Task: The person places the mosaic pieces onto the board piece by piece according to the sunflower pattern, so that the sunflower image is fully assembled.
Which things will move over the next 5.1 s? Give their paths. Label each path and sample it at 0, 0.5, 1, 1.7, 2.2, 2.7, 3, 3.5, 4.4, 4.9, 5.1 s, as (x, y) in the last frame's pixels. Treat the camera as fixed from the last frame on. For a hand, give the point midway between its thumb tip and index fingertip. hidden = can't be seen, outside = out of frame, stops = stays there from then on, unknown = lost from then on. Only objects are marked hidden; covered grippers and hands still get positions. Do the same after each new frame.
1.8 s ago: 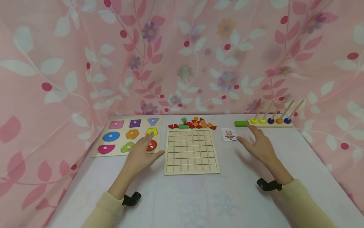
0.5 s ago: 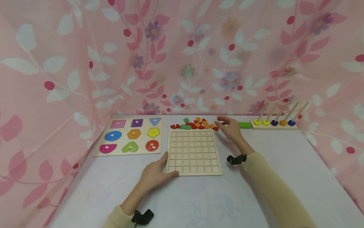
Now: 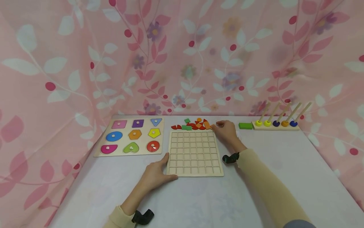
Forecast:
orange square mosaic piece: (213, 127) (213, 126) (213, 126) (210, 125) (195, 130) (192, 137) stops
right hand: (214, 125) (213, 126) (214, 127) (208, 123) (194, 131) (192, 137) (192, 139) (193, 140) (192, 140) (197, 132) (201, 122)

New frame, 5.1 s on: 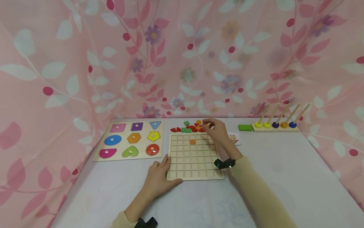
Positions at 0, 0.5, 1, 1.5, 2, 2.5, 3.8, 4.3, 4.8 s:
red triangle mosaic piece: (204, 122) (204, 122) (204, 122) (205, 122) (205, 122) (205, 122) (190, 135) (187, 139) (186, 137)
right hand: (201, 124) (209, 115) (204, 119) (203, 123) (204, 121) (205, 120) (188, 136) (185, 140) (184, 138)

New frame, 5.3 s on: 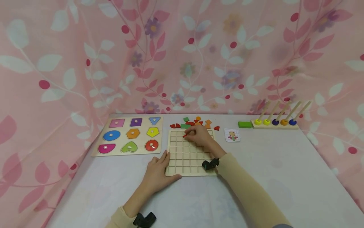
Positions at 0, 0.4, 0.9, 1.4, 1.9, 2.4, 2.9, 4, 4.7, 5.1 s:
right hand: (183, 136) (183, 137) (185, 138) (185, 138) (185, 138) (185, 138) (187, 132) (193, 114) (193, 118) (186, 123)

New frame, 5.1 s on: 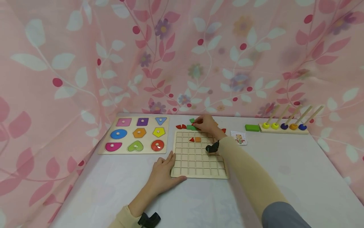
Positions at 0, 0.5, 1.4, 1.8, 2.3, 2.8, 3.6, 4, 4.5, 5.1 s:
red triangle mosaic piece: (194, 124) (194, 124) (193, 123) (193, 122) (195, 128) (203, 138) stops
right hand: (193, 124) (191, 124) (191, 123) (191, 122) (193, 128) (200, 139) (200, 142) (201, 140) (203, 140) (203, 139)

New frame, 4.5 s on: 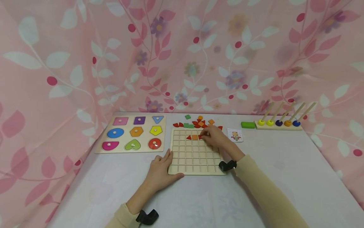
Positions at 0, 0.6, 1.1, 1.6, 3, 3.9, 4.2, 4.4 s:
right hand: (200, 137) (200, 137) (201, 138) (201, 139) (204, 116) (200, 116) stops

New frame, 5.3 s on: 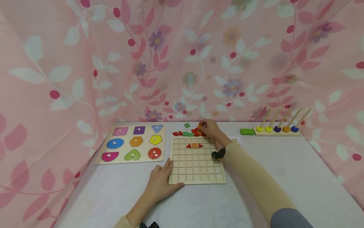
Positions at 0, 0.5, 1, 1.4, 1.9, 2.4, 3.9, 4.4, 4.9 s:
orange round mosaic piece: (200, 126) (199, 134) (196, 146) (194, 150) stops
right hand: (197, 126) (197, 134) (194, 146) (193, 151) (193, 151) (193, 151) (212, 125) (210, 128) (210, 129)

